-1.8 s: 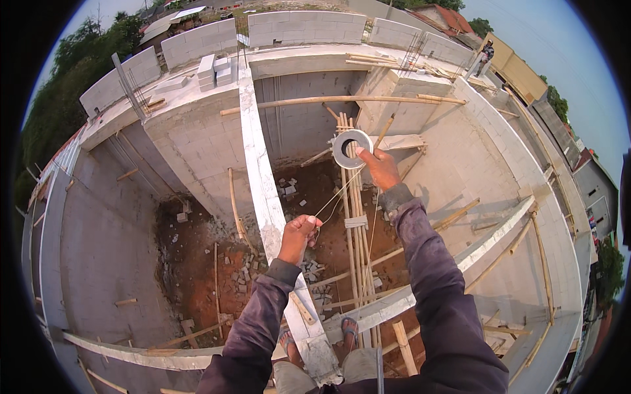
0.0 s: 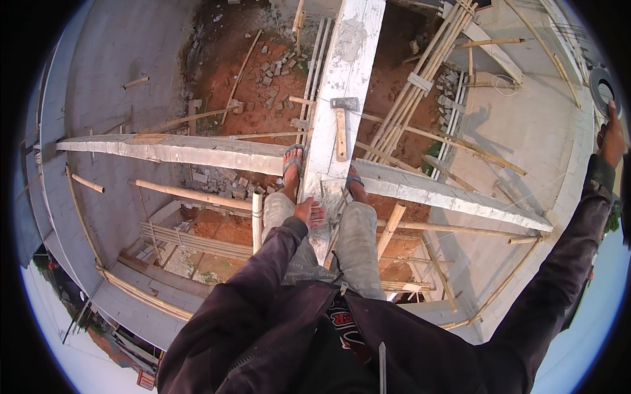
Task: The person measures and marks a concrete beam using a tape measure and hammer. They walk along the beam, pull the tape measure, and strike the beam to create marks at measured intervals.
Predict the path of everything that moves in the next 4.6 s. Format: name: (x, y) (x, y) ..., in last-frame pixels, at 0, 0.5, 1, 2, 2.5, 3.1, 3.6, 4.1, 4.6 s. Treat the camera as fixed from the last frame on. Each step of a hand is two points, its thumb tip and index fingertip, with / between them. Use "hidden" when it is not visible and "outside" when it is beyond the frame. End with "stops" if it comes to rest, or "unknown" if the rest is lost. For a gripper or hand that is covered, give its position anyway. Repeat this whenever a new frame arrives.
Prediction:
white string spool: (604, 93) hidden hidden outside (520, 17) (476, 61) (454, 132) (475, 124) (460, 168)
thin white string line: hidden (507, 163) (489, 173) (438, 137) (445, 148) (414, 144) (419, 190) (429, 184) (403, 159)
left hand: (313, 199)/(317, 204) (318, 187)/(318, 188) (320, 183)/(322, 186) (384, 256)/(385, 256) (394, 251)/(394, 249) (386, 225)/(378, 205) (408, 205)/(401, 214) (405, 203)/(401, 213) (347, 184)/(351, 196)

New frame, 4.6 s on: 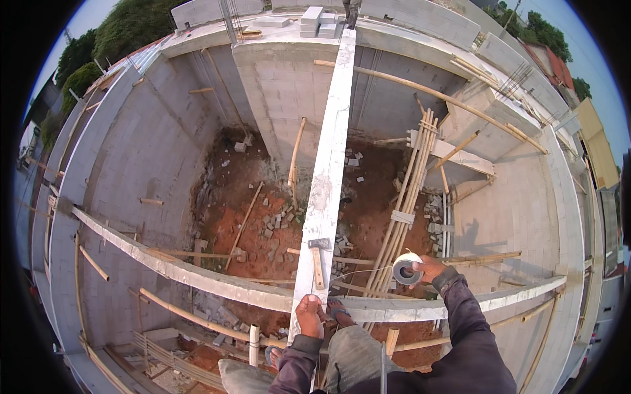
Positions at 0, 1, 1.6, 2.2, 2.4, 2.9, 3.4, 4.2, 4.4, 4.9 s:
white string spool: (408, 269) (460, 173) (371, 262) hidden hidden hidden hidden hidden hidden hidden
thin white string line: (355, 273) (383, 247) (382, 205) (378, 159) (348, 173) (338, 269) (326, 292) (310, 322) (344, 330) hidden
left hand: (313, 295)/(317, 304) (353, 327)/(354, 334) (367, 324)/(366, 327) (354, 278)/(332, 261) (346, 253)/(328, 240) (335, 290)/(325, 280) outside outside outside (265, 387)/(259, 383)
right hand: (415, 259)/(403, 259) (471, 160)/(463, 163) (378, 240)/(372, 246) (420, 174)/(416, 173) (380, 277)/(379, 279) (361, 276)/(361, 270) (309, 306)/(325, 300) (319, 306)/(323, 301) (322, 302)/(326, 299) (323, 297)/(326, 299)

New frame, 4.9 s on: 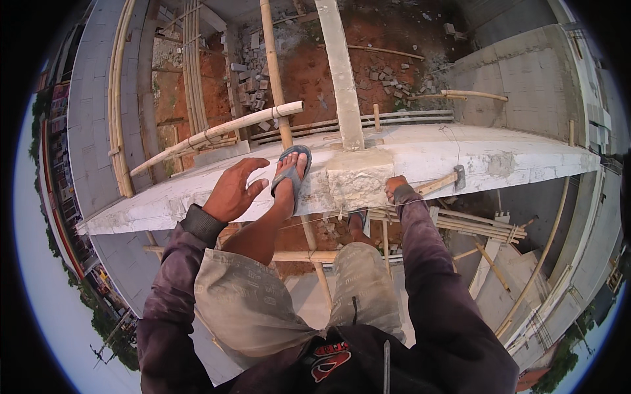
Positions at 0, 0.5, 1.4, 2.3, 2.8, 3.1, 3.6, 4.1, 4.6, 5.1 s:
wooden-handled hatchet hammer: (445, 181) (445, 181) (445, 181) (445, 181) (445, 181) (445, 181) (446, 178) (443, 221) (414, 259) (435, 244)
left hand: (260, 186)/(259, 171) (323, 196)/(314, 165) (309, 195)/(304, 171) (291, 189)/(295, 176) (288, 187)/(289, 184) (285, 189)/(287, 180) (290, 191)/(290, 184) (298, 196)/(298, 192) (344, 237)/(346, 234) (347, 244)/(348, 226)
right hand: (383, 186)/(382, 190) (386, 178)/(383, 180) (397, 175)/(393, 176) (394, 175)/(392, 173) (400, 176)/(398, 170) (456, 204)/(467, 200) (440, 171)/(451, 177) (432, 217)/(434, 218) (401, 256)/(406, 257) (416, 239)/(422, 242)

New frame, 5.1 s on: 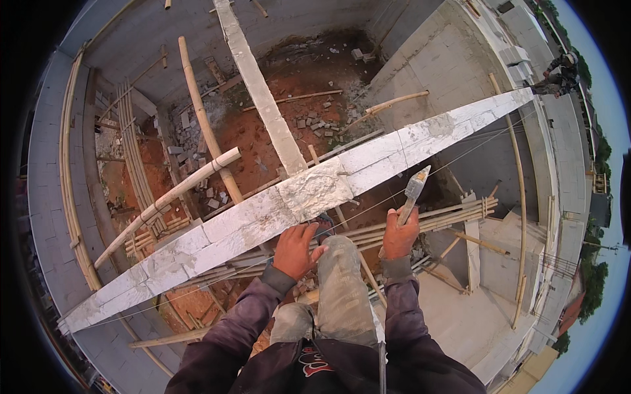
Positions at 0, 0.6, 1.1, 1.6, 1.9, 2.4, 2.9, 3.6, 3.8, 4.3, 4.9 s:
wooden-handled hatchet hammer: (411, 199) (344, 171) (340, 169) hidden hidden hidden hidden hidden hidden hidden (214, 289)
thin white string line: (345, 221) hidden hidden hidden hidden (185, 322) (201, 371) (187, 364) (175, 345) (207, 376) (154, 356)
long steel nail: (383, 369) (383, 369) (243, 294) (106, 237) hidden hidden hidden hidden hidden hidden hidden
left hand: (321, 246)/(315, 226) (210, 294)/(193, 273) unknown
right hand: (391, 211)/(399, 212) (358, 181)/(361, 171) (346, 176)/(349, 167) (356, 173)/(359, 163) (389, 176)/(394, 168) (390, 178)/(396, 168) (392, 178)/(399, 170) (390, 177)/(396, 170) (390, 174)/(397, 166) (388, 175)/(395, 166) (248, 289)/(242, 284)

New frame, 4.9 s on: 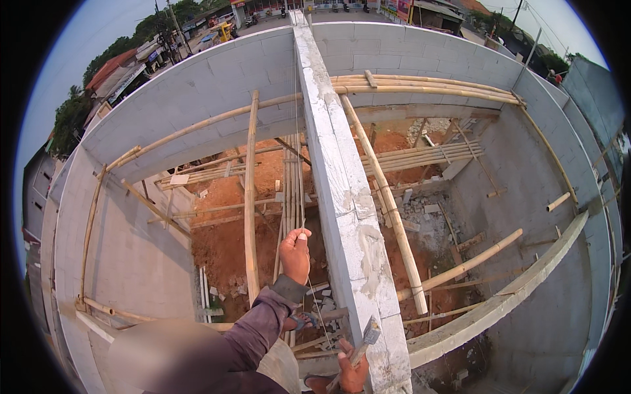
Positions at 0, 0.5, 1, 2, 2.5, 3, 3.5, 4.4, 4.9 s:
wooden-handled hatchet hammer: (363, 345) (404, 353) (391, 378) outside outside outside hidden hidden outside
thin white string line: (301, 231) (316, 201) (346, 257) (337, 278) (355, 351) outside stops
left hand: (304, 234)/(310, 235) (317, 204)/(322, 201) (349, 257)/(353, 259) (338, 295)/(346, 294) (401, 379)/(415, 378) (400, 374)/(417, 364) outside (397, 340)/(393, 330) (394, 337)/(390, 329)
right hand: (345, 364)/(347, 354) (369, 366)/(375, 358) (370, 384)/(385, 376) outside outside outside outside outside outside

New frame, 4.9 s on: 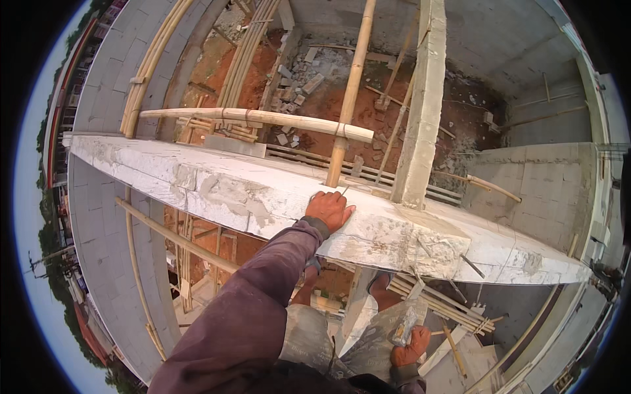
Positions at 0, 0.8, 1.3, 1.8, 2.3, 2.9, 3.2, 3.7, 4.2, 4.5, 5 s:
wooden-handled hatchet hammer: (408, 317) (394, 328) (391, 329) (392, 327) (424, 345) (444, 375) (403, 359) (321, 367) (366, 351) (407, 341) (507, 378)
left hand: (351, 208)/(341, 206) (336, 194)/(329, 194) (335, 189)/(328, 187) (340, 261)/(349, 258) (390, 352)/(399, 354) (411, 329)/(422, 329) (414, 272)/(410, 267) (407, 258)/(403, 251) (386, 227)/(379, 224) (367, 223)/(367, 211) (354, 216)/(351, 205)
right hand: (403, 334)/(408, 330) (385, 337)/(395, 327) (382, 338)/(393, 328) (382, 332)/(398, 325) (417, 346)/(424, 338) (443, 368)/(444, 362) (398, 355)/(397, 354) (316, 365)/(314, 366) (361, 349)/(357, 350) (406, 338)/(400, 339) (514, 371)/(512, 367)

